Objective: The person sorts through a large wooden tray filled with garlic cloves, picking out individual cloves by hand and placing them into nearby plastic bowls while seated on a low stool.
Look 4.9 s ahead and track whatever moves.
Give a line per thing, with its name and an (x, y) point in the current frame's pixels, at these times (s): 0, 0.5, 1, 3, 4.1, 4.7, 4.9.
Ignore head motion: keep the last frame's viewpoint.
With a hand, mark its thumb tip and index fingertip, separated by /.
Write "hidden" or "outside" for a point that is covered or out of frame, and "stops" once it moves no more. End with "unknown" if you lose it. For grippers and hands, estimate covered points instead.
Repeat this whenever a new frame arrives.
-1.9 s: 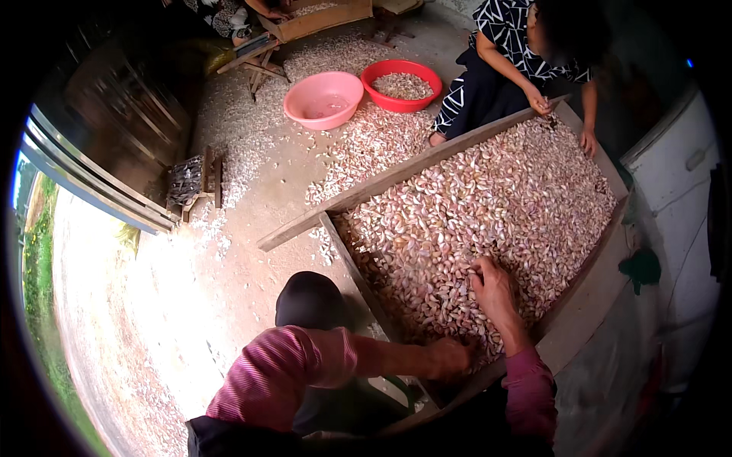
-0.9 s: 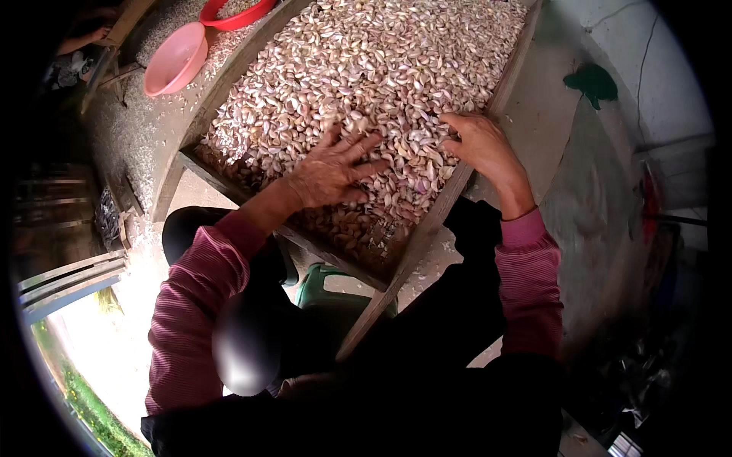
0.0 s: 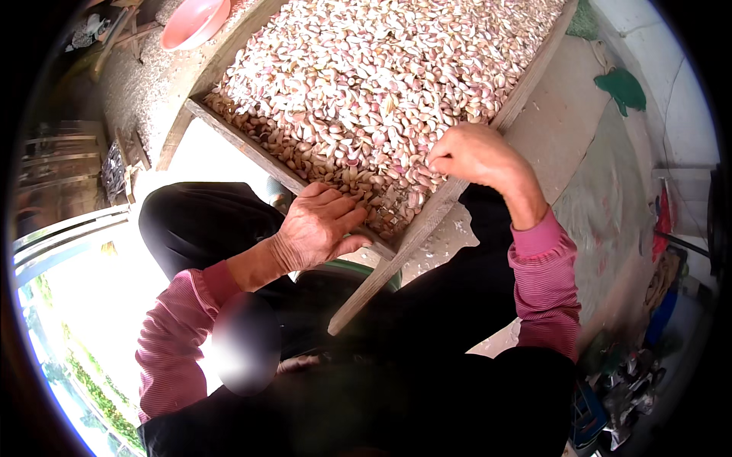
left hand: (364, 244)/(361, 213) (331, 166)/(326, 139) (388, 269)/(385, 239) (393, 262)/(374, 241) (395, 263)/(376, 243) stops
right hand: (439, 155)/(449, 159) (412, 127)/(400, 123) (417, 62)/(410, 56) (469, 84)/(460, 78) (445, 103)/(435, 89) (461, 78)/(454, 73) (474, 67)/(483, 46)

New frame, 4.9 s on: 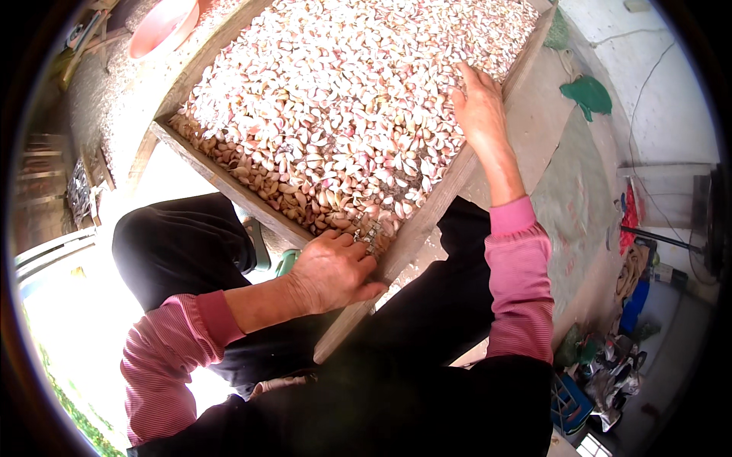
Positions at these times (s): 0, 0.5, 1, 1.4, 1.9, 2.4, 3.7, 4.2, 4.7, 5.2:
garlic clove: hidden hidden hidden hidden hidden hidden hidden (396, 59) (356, 56) (359, 54)
left hand: (378, 289)/(358, 269) (375, 289)/(362, 264) (385, 279)/(365, 258) (374, 234)/(377, 215) (373, 247)/(379, 233) (378, 252)/(388, 243) (388, 254)/(388, 254) (389, 255)/(390, 256) (388, 259)/(389, 262) (358, 64)/(373, 79)
right hand: (448, 89)/(459, 67) (325, 198)/(319, 169) (480, 97)/(474, 81) (394, 150)/(387, 135) (401, 44)/(438, 39) (290, 158)/(280, 121) (382, 68)/(374, 67) (399, 58)/(402, 55) (362, 59)/(359, 51) (377, 54)/(361, 36)

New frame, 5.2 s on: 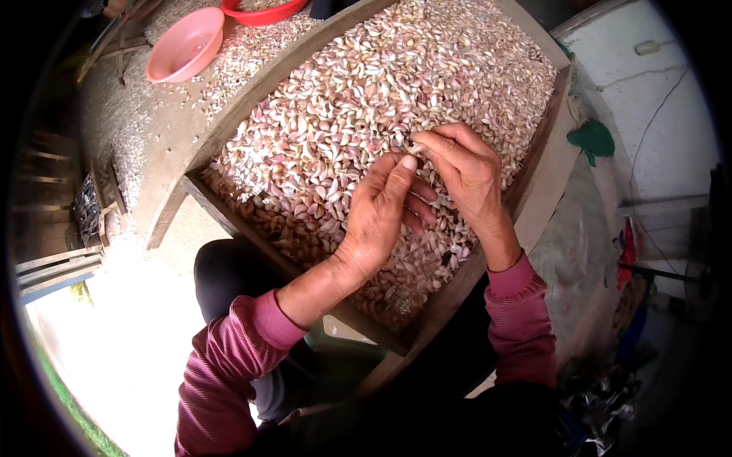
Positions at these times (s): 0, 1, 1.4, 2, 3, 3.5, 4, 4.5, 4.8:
garlic clove: (415, 149) (421, 182) hidden hidden hidden hidden hidden hidden hidden
garlic clove: hidden hidden hidden hidden hidden hidden hidden (433, 133) (427, 176)
left hand: (420, 169)/(427, 177) (417, 186)/(415, 199) (249, 75)/(282, 69) (440, 307)/(436, 300) (426, 302)/(431, 296) (419, 313)/(420, 300) (418, 304)/(433, 282) (428, 274)/(427, 258) (429, 187)/(432, 197)
right hand: (431, 149)/(421, 131) (426, 191)/(410, 170) (406, 98)/(402, 62) (450, 209)/(437, 193) (406, 94)/(410, 83) (411, 222)/(397, 191) (444, 159)/(442, 149) (433, 141)/(430, 129) (433, 179)/(426, 164)

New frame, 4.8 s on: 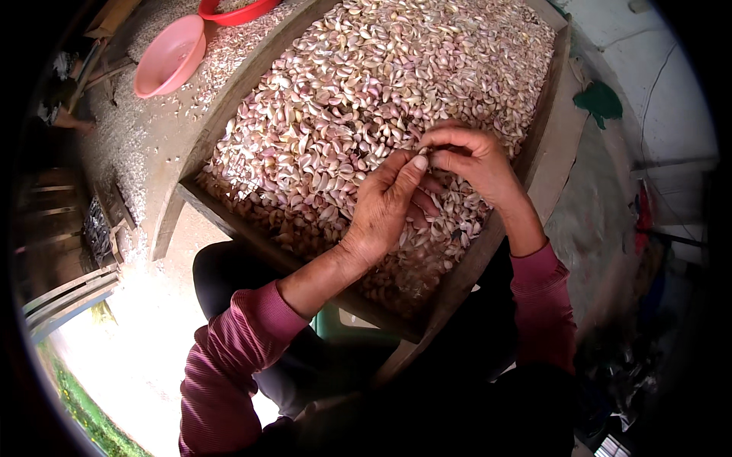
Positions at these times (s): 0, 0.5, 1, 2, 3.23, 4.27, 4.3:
left hand: (426, 164)/(432, 174) (446, 271)/(445, 256) (432, 286)/(430, 269) (448, 330)/(442, 299) (443, 335)/(430, 302) (445, 328)/(434, 298) (445, 328)/(434, 298)
right hand: (431, 155)/(421, 140) (365, 130)/(356, 120) (366, 170)/(354, 144) (457, 60)/(480, 45) (479, 79)/(476, 74) (494, 141)/(475, 135) (496, 136)/(474, 132)

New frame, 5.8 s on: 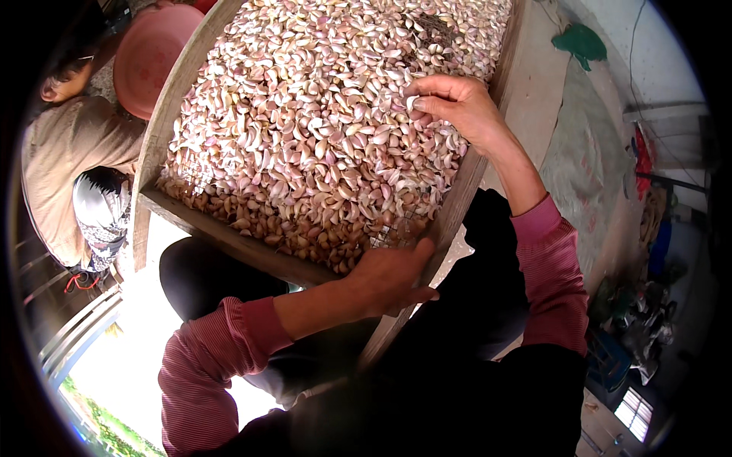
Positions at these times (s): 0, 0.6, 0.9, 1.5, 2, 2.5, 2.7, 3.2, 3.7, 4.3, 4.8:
left hand: (431, 295)/(416, 258) (428, 296)/(417, 258) (428, 296)/(411, 264) (429, 294)/(408, 265) (429, 295)/(410, 264) (431, 293)/(410, 265) (427, 293)/(408, 264) (419, 292)/(402, 272) stops
right hand: (418, 100)/(405, 92) (366, 167)/(356, 161) (460, 71)/(448, 51) (453, 70)/(447, 62) (445, 68)/(433, 65) (434, 58)/(453, 38) (377, 99)/(396, 67) (396, 206)/(392, 200) (439, 76)/(440, 72) (319, 200)/(298, 181) (357, 89)/(346, 90)

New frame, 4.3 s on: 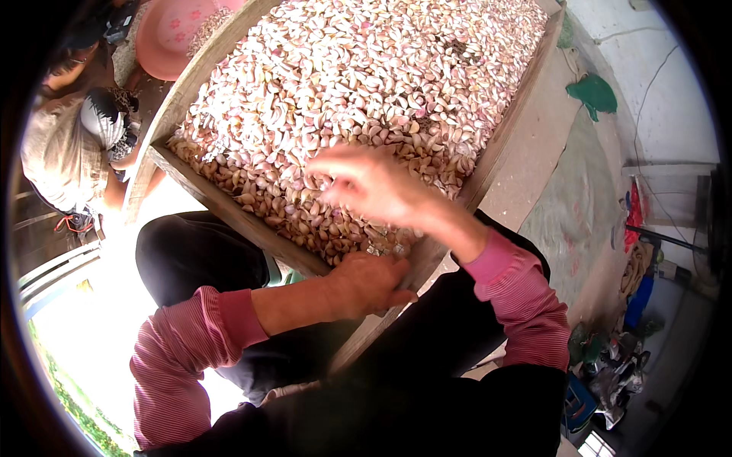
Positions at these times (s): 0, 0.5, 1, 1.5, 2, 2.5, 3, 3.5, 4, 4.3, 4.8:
garlic clove: hidden hidden hidden hidden hidden hidden (361, 72) (368, 80) stops
left hand: (414, 298)/(391, 280) (414, 300)/(394, 280) (416, 301)/(396, 281) (418, 301)/(399, 282) (419, 300)/(402, 279) (414, 298)/(400, 279) (357, 104)/(355, 81) (340, 85)/(360, 68) (353, 96)/(357, 91) (349, 89)/(358, 86) (353, 89)/(366, 84)
right hand: (330, 189)/(314, 166) (385, 94)/(374, 93) (392, 69)/(387, 56) (395, 74)/(383, 57) (391, 75)/(385, 64) (390, 76)/(386, 66) (371, 80)/(365, 59) (386, 81)/(371, 63) (374, 95)/(366, 78) (387, 93)/(370, 72) (385, 90)/(375, 71)

